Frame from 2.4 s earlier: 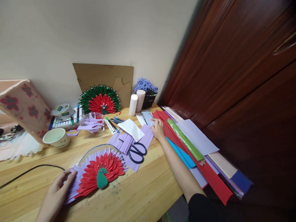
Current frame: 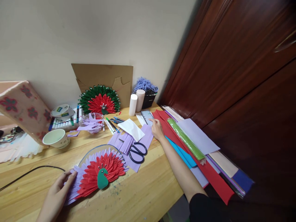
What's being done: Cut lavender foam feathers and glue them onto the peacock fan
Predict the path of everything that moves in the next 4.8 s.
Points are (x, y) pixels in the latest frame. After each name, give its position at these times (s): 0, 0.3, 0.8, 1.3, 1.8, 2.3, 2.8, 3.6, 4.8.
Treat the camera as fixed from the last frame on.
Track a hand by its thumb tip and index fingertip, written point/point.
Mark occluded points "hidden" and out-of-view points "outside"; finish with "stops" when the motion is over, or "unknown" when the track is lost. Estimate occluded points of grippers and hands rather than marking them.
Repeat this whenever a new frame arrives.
left hand: (77, 174)/(76, 172) (77, 173)/(76, 172) (77, 173)/(76, 172) (77, 173)/(76, 171) (77, 173)/(76, 171) (76, 173)/(76, 172) (74, 172)/(75, 170) (73, 171)/(73, 166) (71, 171)/(74, 167)
right hand: (153, 126)/(149, 120) (151, 127)/(147, 121) (153, 124)/(152, 119) (153, 123)/(152, 119) (153, 124)/(150, 119) (157, 125)/(155, 125) stops

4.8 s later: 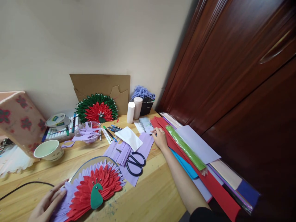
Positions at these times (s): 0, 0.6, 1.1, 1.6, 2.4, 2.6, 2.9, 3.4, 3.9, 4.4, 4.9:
right hand: (155, 133)/(153, 133) (154, 132)/(152, 129) (151, 131)/(150, 125) stops

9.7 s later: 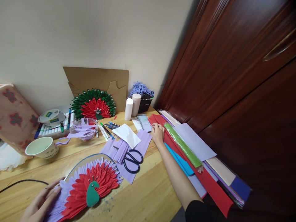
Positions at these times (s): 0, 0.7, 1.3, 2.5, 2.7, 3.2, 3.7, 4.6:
right hand: (154, 128)/(151, 126) (147, 130)/(145, 125) (151, 128)/(148, 125) (153, 128)/(150, 126) (150, 128)/(147, 125) (149, 129)/(146, 124) (147, 130)/(144, 125) (149, 129)/(147, 124)

